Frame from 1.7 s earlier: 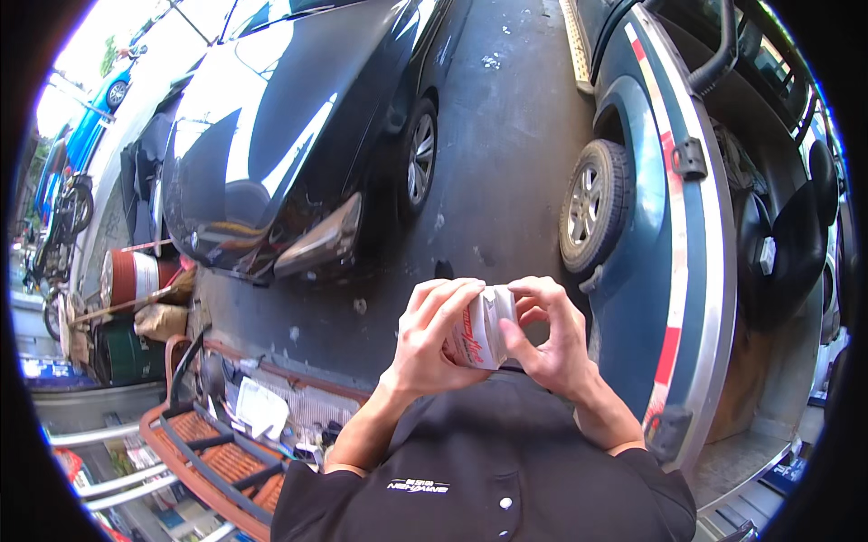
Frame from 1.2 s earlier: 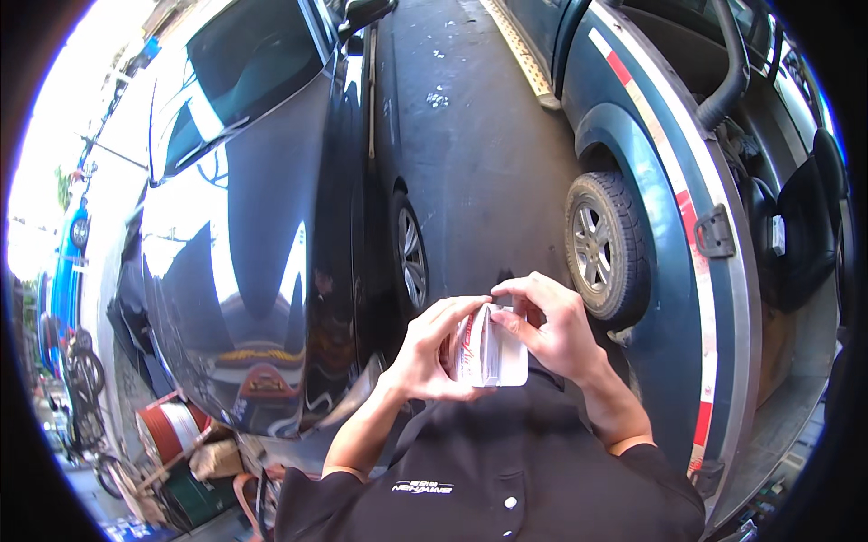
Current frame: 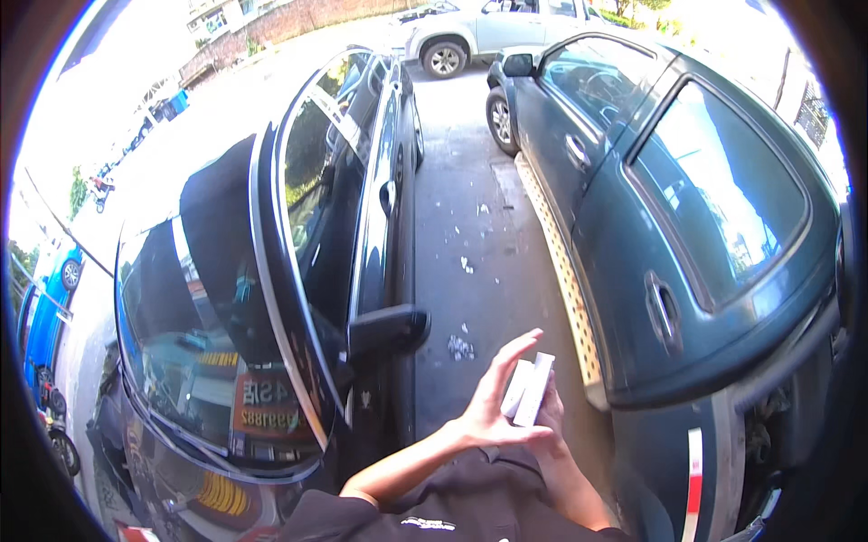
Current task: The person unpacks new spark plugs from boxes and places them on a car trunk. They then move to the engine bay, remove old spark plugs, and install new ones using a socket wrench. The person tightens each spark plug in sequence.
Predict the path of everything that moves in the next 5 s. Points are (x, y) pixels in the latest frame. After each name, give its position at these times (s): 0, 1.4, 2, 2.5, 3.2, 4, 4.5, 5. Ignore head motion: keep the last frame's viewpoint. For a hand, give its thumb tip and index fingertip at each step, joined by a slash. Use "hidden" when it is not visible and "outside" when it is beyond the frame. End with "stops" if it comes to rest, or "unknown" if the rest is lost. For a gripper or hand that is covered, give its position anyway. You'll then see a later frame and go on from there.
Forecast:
large white spark plug carton: (529, 389) (455, 78) (431, 47) (427, 27) (416, 16) (393, 10) (378, 9) (366, 12)
left hand: (550, 433)/(533, 340) (466, 82)/(452, 71) (438, 47)/(432, 47) (428, 25)/(425, 27) (419, 13)/(409, 18) (397, 9)/(390, 11) (381, 7)/(373, 11) (369, 11)/(363, 14)
right hand: (554, 375)/(525, 365) (463, 96)/(455, 98) (443, 58)/(436, 64) (439, 36)/(435, 38) (419, 25)/(415, 26) (398, 18)/(394, 21) (383, 15)/(379, 18) (370, 17)/(367, 20)

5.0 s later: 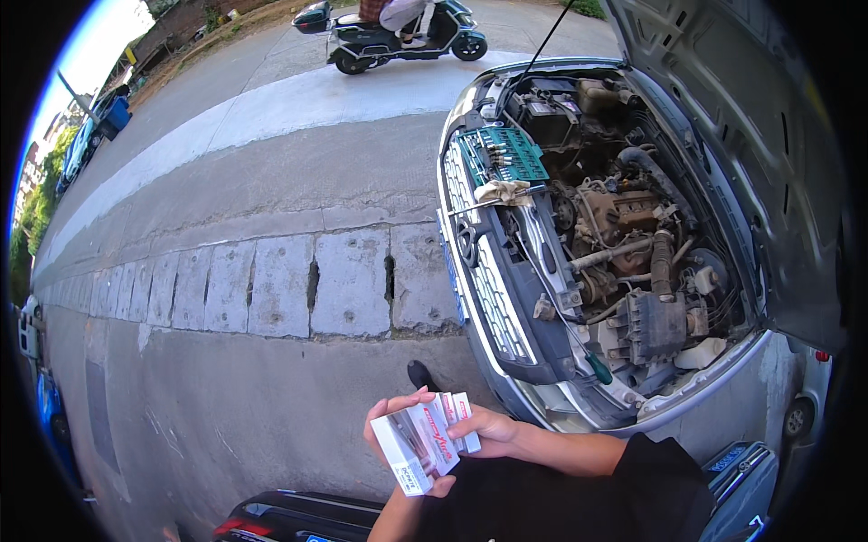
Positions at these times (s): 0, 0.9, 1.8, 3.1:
large white spark plug carton: (414, 447) (410, 213) (502, 249) (541, 285)
slim white spark plug box: hidden (440, 251) (475, 270) (495, 333)
slim white spark plug box: hidden (457, 249) (485, 280) (504, 341)
slim white spark plug box: hidden (466, 250) (487, 293) (511, 350)
slim white spark plug box: hidden (474, 257) (481, 301) (508, 360)
left hand: (457, 483)/(376, 400) (411, 198)/(400, 194) (505, 250)/(539, 247) (532, 283)/(530, 277)
right hand: (447, 433)/(418, 413) (447, 258)/(447, 242) (472, 273)/(491, 277) (495, 337)/(507, 334)

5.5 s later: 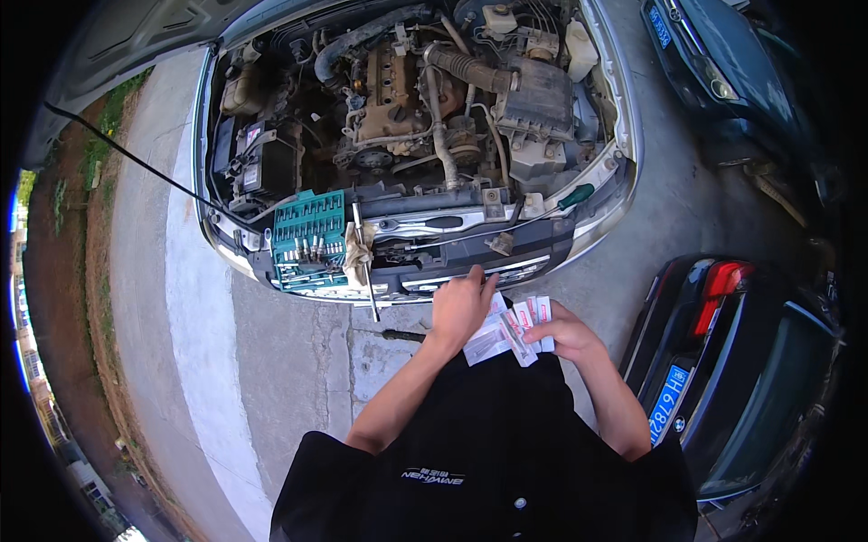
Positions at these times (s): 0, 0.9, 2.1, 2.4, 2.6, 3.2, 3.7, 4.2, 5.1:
large white spark plug carton: (486, 333) (639, 321) (728, 393) stops
slim white spark plug box: (517, 339) (626, 356) (710, 408) (722, 393) (727, 398) (731, 415) (732, 409) (744, 414) (733, 420)
slim white spark plug box: (525, 322) (632, 360) (708, 414) (712, 405) (711, 401) (726, 410) stops
slim white spark plug box: (534, 317) (636, 365) (706, 420) (712, 411) (711, 407) (721, 420) stops
slim white spark plug box: (545, 321) (636, 371) (705, 426) (710, 415) (709, 411) (717, 422) stops
left hand: (495, 281)/(478, 288) (622, 323)/(618, 321) (718, 409)/(710, 410) (726, 394)/(720, 395) (733, 394)/(726, 398) (729, 420)/(726, 420) (734, 416)/(728, 410) (744, 420)/(745, 415) (736, 416)/(739, 414)
right hand: (526, 339)/(512, 314) (630, 362)/(632, 345) (710, 412)/(710, 411) (717, 405)/(712, 405) (714, 402)/(710, 405) (730, 425)/(730, 423) (726, 416)/(731, 414) (745, 421)/(746, 416) (728, 422)/(732, 415)

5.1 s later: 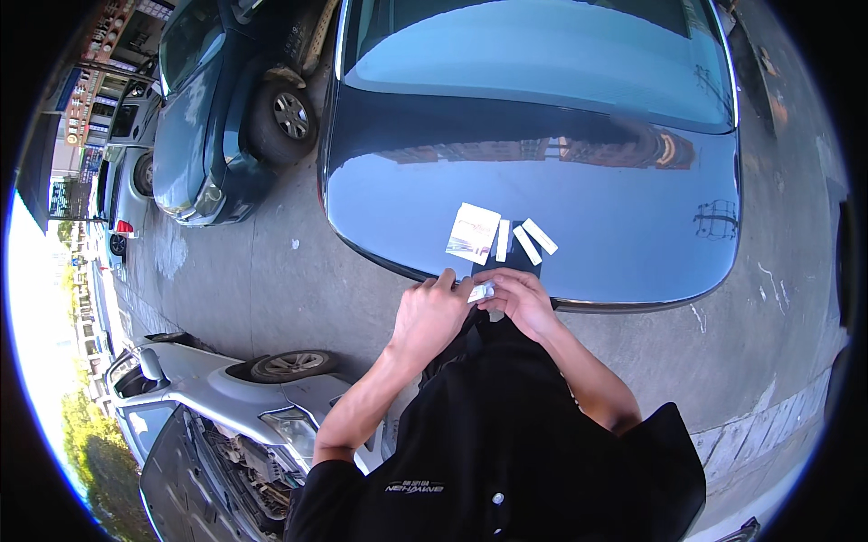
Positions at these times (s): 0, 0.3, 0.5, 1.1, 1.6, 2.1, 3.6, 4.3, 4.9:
slim white spark plug box: (481, 291) (487, 278) (502, 269) (520, 280) (535, 289) (548, 276) (506, 243) (498, 239) (498, 239)
slim white spark plug box: (503, 240) (503, 240) (503, 240) (503, 240) (503, 240) (503, 240) (491, 248) (476, 290) (463, 307)
metal and white ceramic spark plug: hidden (511, 270) (536, 259) (533, 259) (488, 298) (528, 280) hidden hidden hidden
left hand: (464, 300)/(461, 290) (486, 287)/(483, 271) (510, 273)/(504, 263) (528, 261)/(535, 258) (488, 288)/(492, 289) (549, 290)/(541, 283) (498, 264)/(484, 261) (495, 310)/(493, 304) (477, 292)/(478, 301)
right hand: (499, 279)/(481, 278) (525, 263)/(516, 262) (556, 257)/(549, 253) (541, 260)/(539, 253) (524, 232)/(534, 234) (580, 266)/(580, 263) (510, 224)/(517, 221) (494, 271)/(489, 276) (483, 274)/(475, 288)

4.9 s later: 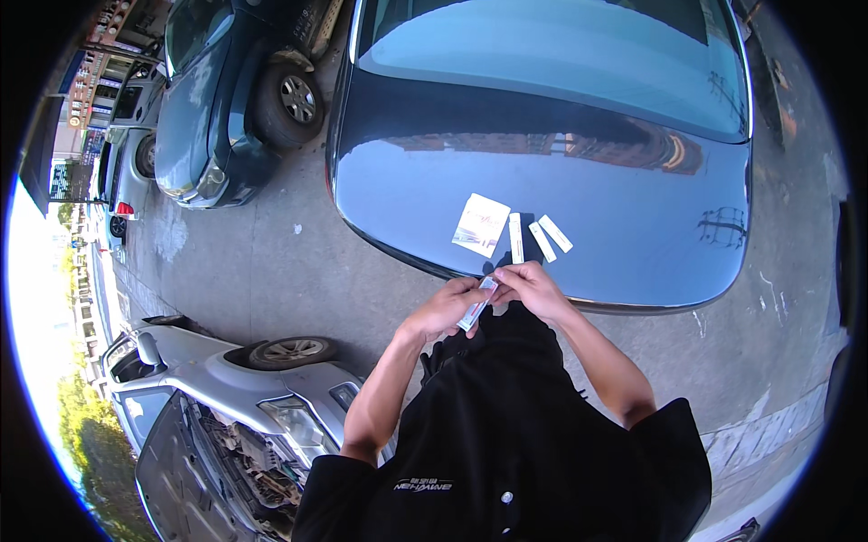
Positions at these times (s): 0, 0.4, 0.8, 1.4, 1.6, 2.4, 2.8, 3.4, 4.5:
slim white spark plug box: (477, 304) (472, 315) (477, 314) (472, 316) (486, 320) (491, 317) (515, 249) (505, 237) (505, 237)
slim white spark plug box: (542, 243) (542, 243) (542, 243) (542, 243) (542, 243) (542, 243) (542, 243) (542, 243) (528, 253)
metal and white ceramic spark plug: hidden hidden hidden (514, 282) (511, 281) (487, 283) (477, 284) (489, 285) hidden
left hand: (492, 288)/(492, 297) (488, 301)/(489, 307) (493, 297)/(493, 307) (483, 296)/(504, 292) (494, 299)/(512, 302) (508, 316)/(505, 304) (479, 293)/(488, 298) (473, 280)/(486, 281) (495, 277)/(503, 279)
right hand: (498, 270)/(488, 284) (495, 286)/(491, 292) (499, 288)/(492, 292) (523, 261)/(519, 263) (516, 264)/(515, 263) (501, 303)/(499, 301) (525, 232)/(528, 230) (495, 268)/(496, 265) (525, 264)/(541, 262)

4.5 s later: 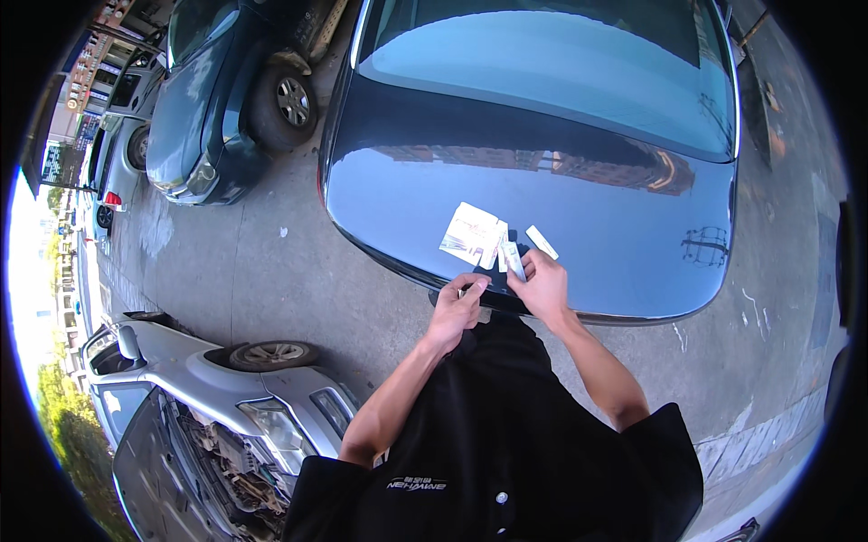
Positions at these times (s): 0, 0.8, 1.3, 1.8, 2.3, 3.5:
slim white spark plug box: (514, 262) (474, 326) (475, 335) (475, 329) (466, 333) (485, 329)
left hand: (482, 283)/(489, 285) (480, 310)/(490, 327) (486, 308)/(479, 339) (482, 310)/(484, 330) (478, 316)/(479, 327) (494, 321)/(496, 327)
right hand: (511, 272)/(526, 270) (495, 298)/(492, 301) (497, 299)/(494, 297) (495, 295)/(489, 306) (491, 300)/(483, 306) (518, 285)/(519, 275)

